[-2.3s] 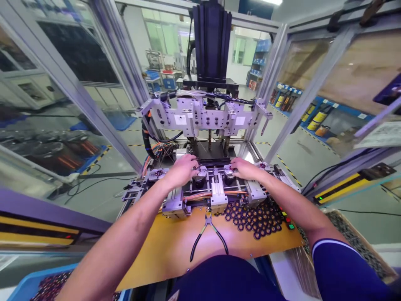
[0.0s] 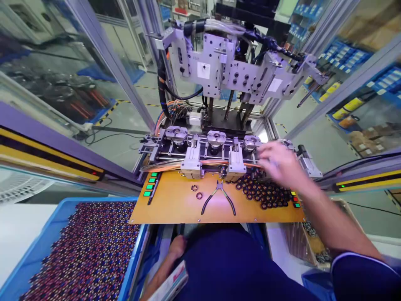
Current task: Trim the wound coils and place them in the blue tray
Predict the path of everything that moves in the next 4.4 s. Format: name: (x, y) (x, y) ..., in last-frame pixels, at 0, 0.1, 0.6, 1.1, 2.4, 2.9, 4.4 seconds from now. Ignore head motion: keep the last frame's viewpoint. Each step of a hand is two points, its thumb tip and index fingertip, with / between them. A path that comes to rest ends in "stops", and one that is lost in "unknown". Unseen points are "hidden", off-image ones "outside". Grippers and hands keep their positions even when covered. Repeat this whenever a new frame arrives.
black unwound stator core: hidden hidden hidden hidden (202, 210) (180, 141) hidden
left hand: (197, 232)/(194, 231) (200, 236)/(198, 232) (200, 234)/(199, 234) (190, 232)/(186, 228) (201, 214)/(204, 207) (192, 201)/(189, 189) (194, 201)/(192, 195)
right hand: (256, 163)/(253, 163) (220, 198)/(218, 198) (228, 204)/(227, 203) (244, 206)/(245, 207) (205, 221)/(198, 212) (181, 147)/(183, 147) (184, 134)/(174, 132)

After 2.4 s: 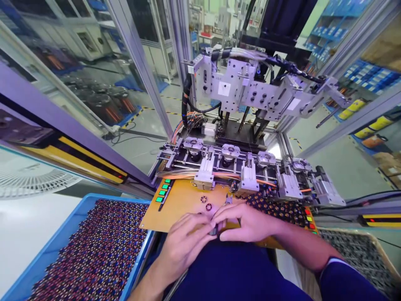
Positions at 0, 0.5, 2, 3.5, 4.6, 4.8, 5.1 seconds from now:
black unwound stator core: (214, 229) (198, 155) hidden (193, 142) stops
black unwound stator core: hidden hidden hidden (228, 212) (231, 148) stops
left hand: (212, 233)/(216, 226) (202, 215)/(201, 202) (203, 214)/(202, 207) (218, 223)/(218, 207) (199, 209)/(194, 196) stops
right hand: (217, 242)/(210, 230) (199, 160)/(200, 160) (201, 147)/(192, 143) (235, 215)/(231, 215) (234, 149)/(232, 153) unknown

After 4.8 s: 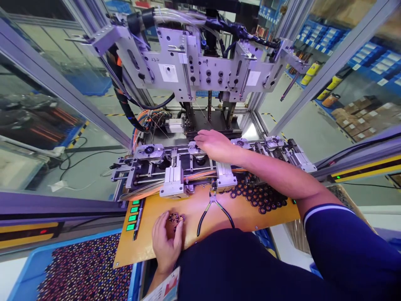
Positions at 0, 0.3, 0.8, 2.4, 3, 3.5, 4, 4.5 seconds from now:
left hand: (180, 222)/(169, 212) (180, 221)/(170, 212) (182, 230)/(186, 229) (168, 226)/(157, 215) (169, 222)/(157, 214) (170, 222)/(160, 213) unknown

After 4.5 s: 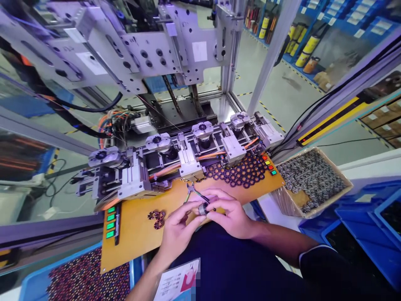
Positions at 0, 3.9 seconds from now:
right hand: (206, 214)/(204, 214) (276, 166)/(276, 168)

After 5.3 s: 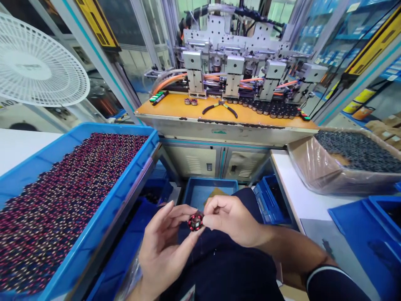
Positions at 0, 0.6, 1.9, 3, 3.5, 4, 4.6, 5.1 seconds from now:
red wound coil: (196, 222) (209, 215) (219, 234) (218, 232) (216, 233) (213, 234) (213, 237) (215, 233)
left hand: (197, 228)/(171, 202) (208, 222)/(205, 205) (219, 244)/(222, 227) (220, 245)/(221, 226) (219, 250)/(218, 223) (215, 252)/(217, 227) (209, 255)/(216, 236) (215, 253)/(219, 227)
right hand: (202, 224)/(209, 223) (218, 217)/(225, 224) (224, 225)/(223, 218) (224, 225)/(225, 232) (224, 230)/(226, 236) (234, 249)/(234, 249) (222, 246)/(221, 232) (226, 236)/(223, 234)

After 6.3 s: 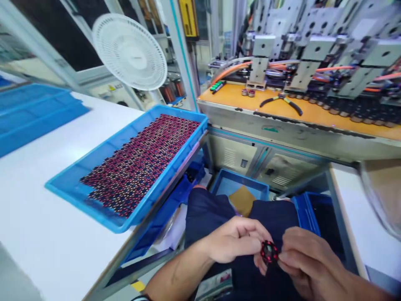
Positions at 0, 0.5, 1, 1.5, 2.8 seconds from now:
red wound coil: (269, 252) (265, 237) (264, 236) (266, 235) (261, 218)
left hand: (262, 246)/(273, 244) (261, 276)/(252, 243) (260, 245)/(263, 237) (254, 224)/(268, 234) (258, 227)/(250, 221)
right hand: (287, 250)/(284, 262) (280, 244)/(277, 242) (283, 254)/(275, 253) (288, 246)/(277, 240) (275, 216)/(274, 221)

